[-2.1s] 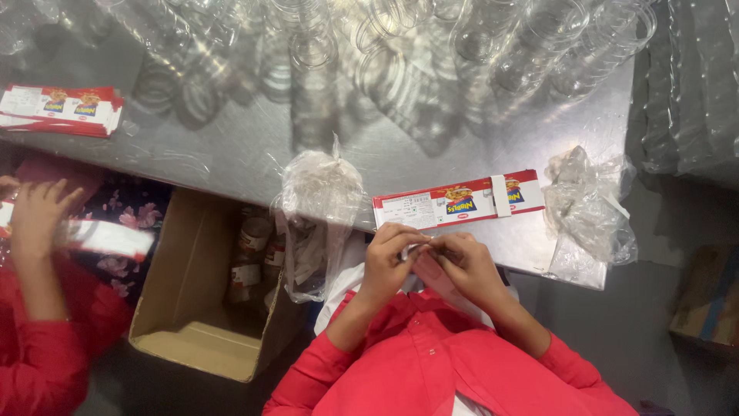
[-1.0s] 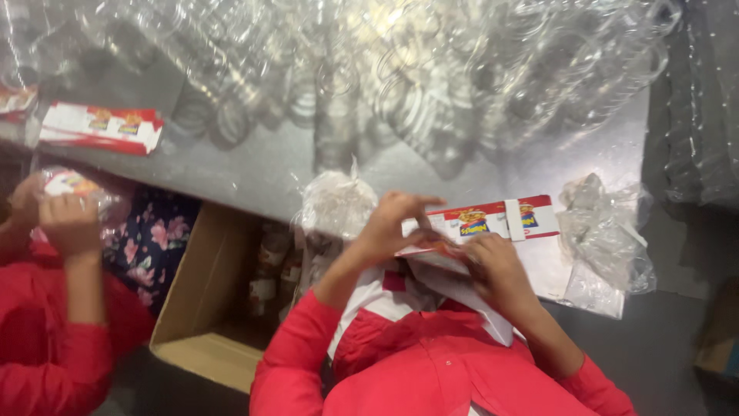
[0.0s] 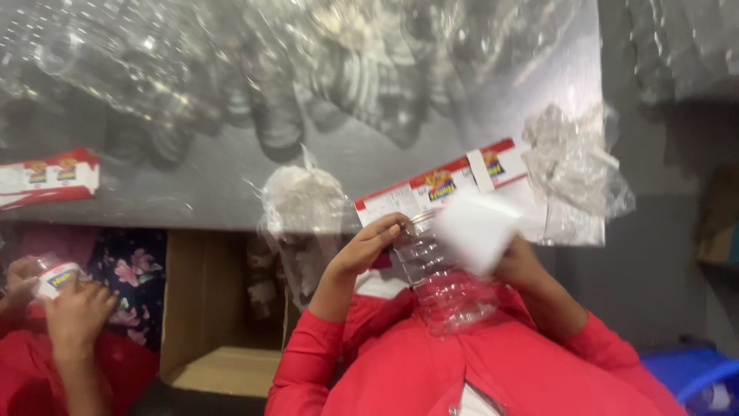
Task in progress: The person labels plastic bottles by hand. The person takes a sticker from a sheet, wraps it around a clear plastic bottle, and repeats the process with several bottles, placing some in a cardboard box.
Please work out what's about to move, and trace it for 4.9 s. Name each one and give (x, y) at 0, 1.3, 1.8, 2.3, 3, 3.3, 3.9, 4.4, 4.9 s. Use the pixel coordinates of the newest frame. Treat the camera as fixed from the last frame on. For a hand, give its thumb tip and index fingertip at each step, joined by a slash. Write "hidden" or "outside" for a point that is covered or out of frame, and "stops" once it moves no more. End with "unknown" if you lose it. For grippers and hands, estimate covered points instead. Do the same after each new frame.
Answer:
clear plastic jar: (439, 275) (409, 190) (425, 214) (356, 213) (256, 318) stops
red and white sticker label: (479, 229) (402, 200) (424, 223) (356, 219) (286, 287) (254, 318) stops
red and white sticker label: (439, 185) (439, 185) (439, 185) (439, 185) (427, 212) (398, 262) (430, 248) (470, 220) (427, 284)
left hand: (394, 226)/(410, 228) (400, 221)/(368, 205) (405, 224)/(390, 208) (349, 240)/(317, 223) (378, 249)/(374, 228) (403, 261)/(403, 239) (354, 244)/(363, 246) (367, 251)/(367, 245) (413, 263)/(406, 248)
right hand: (456, 242)/(455, 228) (436, 247)/(443, 225) (440, 250)/(443, 248) (441, 203)/(440, 182) (421, 237)/(425, 230) (413, 274)/(408, 258) (453, 236)/(447, 224) (536, 199)/(568, 172) (419, 268)/(415, 258)

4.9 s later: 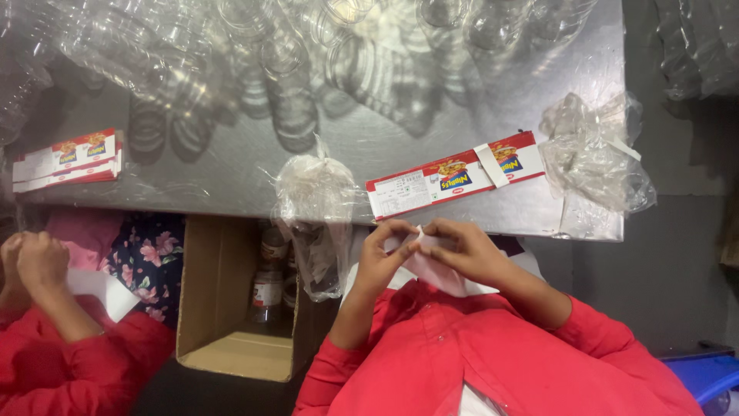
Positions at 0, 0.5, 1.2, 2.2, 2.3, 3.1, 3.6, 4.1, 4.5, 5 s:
clear plastic jar: hidden hidden hidden (431, 267) (434, 268) (422, 244) (392, 152) (446, 270) (442, 261) (389, 185)
red and white sticker label: (433, 266) (447, 240) (405, 241) (510, 221) (423, 277) (404, 220) (384, 157) (458, 217) (436, 227) (381, 196)
left hand: (419, 244)/(413, 229) (314, 234)/(320, 229) (378, 207)/(371, 172) (389, 235)/(396, 228) (380, 241)/(405, 227) (379, 248)/(384, 197) (382, 195)/(369, 193) (385, 286)/(379, 263) (383, 285)/(373, 264) (368, 209)/(351, 195)
right hand: (426, 249)/(423, 239) (457, 230)/(446, 222) (432, 244)/(423, 228) (510, 227)/(500, 221) (453, 262)/(442, 253) (461, 253)/(448, 212) (448, 223)/(458, 201) (474, 202)/(532, 193) (449, 219)/(465, 201) (418, 252)/(416, 242)

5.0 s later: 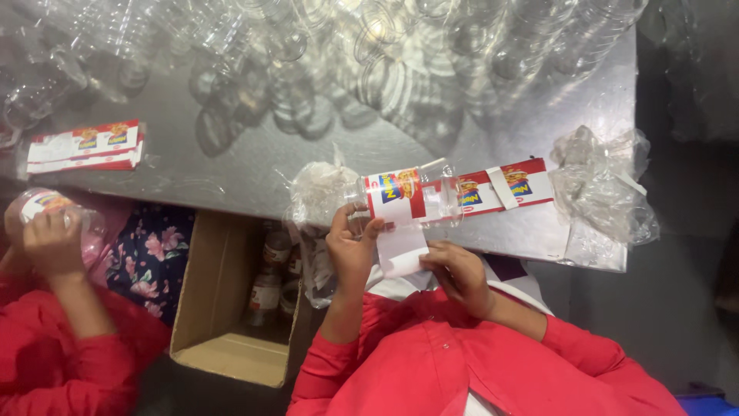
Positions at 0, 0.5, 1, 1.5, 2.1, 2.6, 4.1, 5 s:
clear plastic jar: (406, 198) (418, 217) (241, 245) (248, 275) stops
red and white sticker label: (397, 208) (410, 219) (242, 244) (249, 272) stops
red and white sticker label: (470, 193) (470, 193) (470, 193) (451, 213) (428, 246) (442, 266) stops
left hand: (382, 219)/(366, 205) (382, 214)/(385, 210) (244, 254)/(212, 251) (403, 245)/(396, 219) (412, 250)/(417, 240) (419, 241)/(423, 233) (397, 242)/(402, 240) (425, 245)/(427, 206)
right hand: (427, 266)/(426, 256) (427, 228)/(435, 222) (433, 231)/(429, 207) (437, 248)/(439, 242) (444, 266)/(436, 256) (448, 262)/(440, 252) (444, 260)/(437, 250) (444, 255)/(437, 230)

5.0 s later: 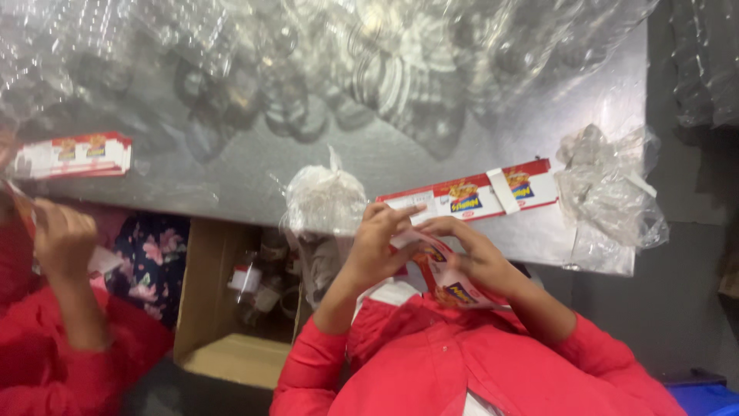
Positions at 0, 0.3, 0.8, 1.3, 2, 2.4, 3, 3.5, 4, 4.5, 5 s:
clear plastic jar: hidden (379, 61) (399, 99) (456, 287) (449, 273) (442, 181) (452, 213) (433, 211) (253, 272) hidden hidden
red and white sticker label: (445, 272) (485, 226) (648, 277) (448, 284) (434, 248) (427, 190) (443, 215) (433, 212) (252, 269) hidden hidden
red and white sticker label: (465, 198) (465, 198) (465, 198) (465, 198) (465, 198) (465, 198) (465, 198) (465, 198) (465, 198) (465, 205) (485, 167)
left hand: (423, 248)/(424, 209) (397, 96)/(388, 81) (357, 103)/(368, 104) (399, 261)/(428, 236) (405, 269)/(407, 226) (427, 217)/(396, 191) (423, 215)/(414, 192) (413, 228)/(387, 200) (271, 266)/(235, 257) (398, 225)/(395, 190) (397, 222)/(379, 191)
right hand: (443, 257)/(434, 232) (508, 245)/(502, 230) (627, 234)/(618, 225) (472, 273)/(464, 263) (486, 278)/(474, 237) (454, 242)/(463, 223) (460, 246)/(458, 237) (472, 209)/(472, 186) (442, 222)/(439, 214) (443, 228)/(447, 222) (468, 196)/(471, 182)

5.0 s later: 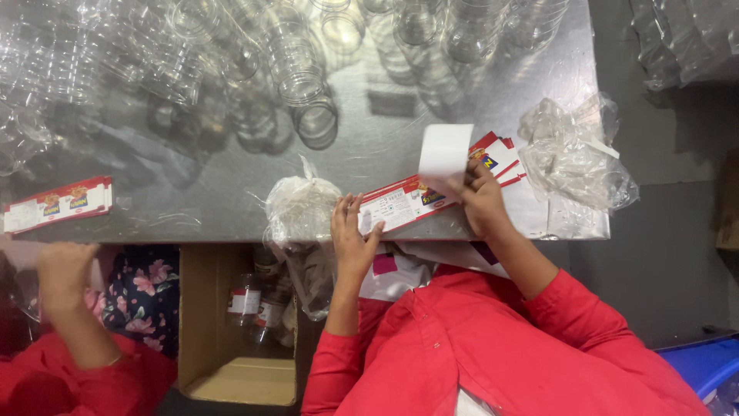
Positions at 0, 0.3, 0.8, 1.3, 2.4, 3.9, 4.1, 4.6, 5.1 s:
clear plastic jar: (297, 66) (297, 66) (297, 66) (297, 66) (297, 66) (297, 66) (297, 66) (326, 98) (433, 281)
red and white sticker label: (445, 159) (394, 249) (420, 245) (428, 240) (425, 258) (414, 252) (420, 225) (598, 241) (417, 274)
left hand: (380, 222)/(358, 194) (370, 231)/(354, 204) (412, 244)/(413, 232) (410, 261)/(407, 239) (389, 236)/(391, 231) (416, 250)/(414, 220) (382, 186)/(367, 161) (313, 128)/(320, 124) (372, 253)/(403, 229)
right hand: (447, 187)/(448, 173) (418, 256)/(422, 250) (423, 251)/(418, 242) (448, 240)/(446, 223) (441, 249)/(429, 239) (427, 241)/(418, 225) (450, 249)/(447, 232) (598, 215)/(579, 214) (434, 271)/(420, 257)

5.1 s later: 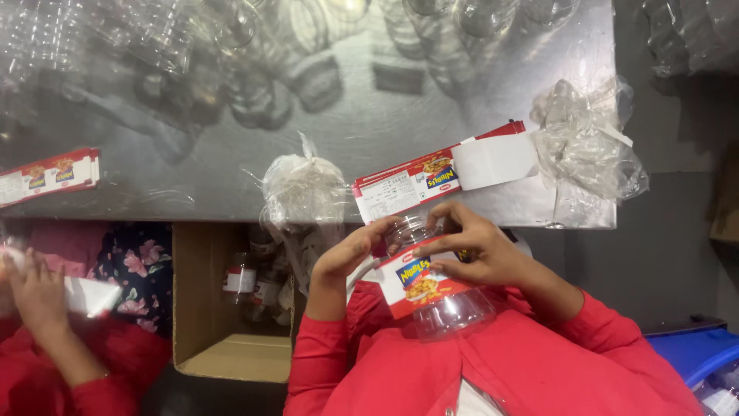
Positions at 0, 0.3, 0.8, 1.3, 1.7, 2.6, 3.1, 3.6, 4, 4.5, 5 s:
clear plastic jar: (436, 278) (436, 284) (422, 221) (415, 188) (424, 211) (232, 320) stops
red and white sticker label: (423, 275) (422, 274) (395, 207) (413, 203) (421, 215) (227, 321) stops
red and white sticker label: (440, 174) (440, 174) (440, 174) hidden hidden (363, 217) (415, 259) (440, 234) (478, 202) (423, 263) (439, 243)
left hand: (373, 248)/(405, 223) (388, 285)/(406, 228) (387, 239)/(370, 192) (410, 216)/(378, 198) (397, 211)/(389, 193) (305, 260)/(271, 229) (404, 239)/(402, 224) (366, 244)/(369, 232) (379, 239)/(385, 228) (415, 246)/(407, 226) (341, 239)/(349, 237)
right hand: (437, 267)/(423, 253) (441, 263)/(426, 249) (458, 246)/(452, 203) (432, 252)/(441, 234) (437, 217)/(438, 206) (406, 270)/(394, 245) (419, 255)/(413, 239) (449, 227)/(445, 215) (534, 183)/(555, 167) (430, 254)/(423, 235) (450, 232)/(442, 224)

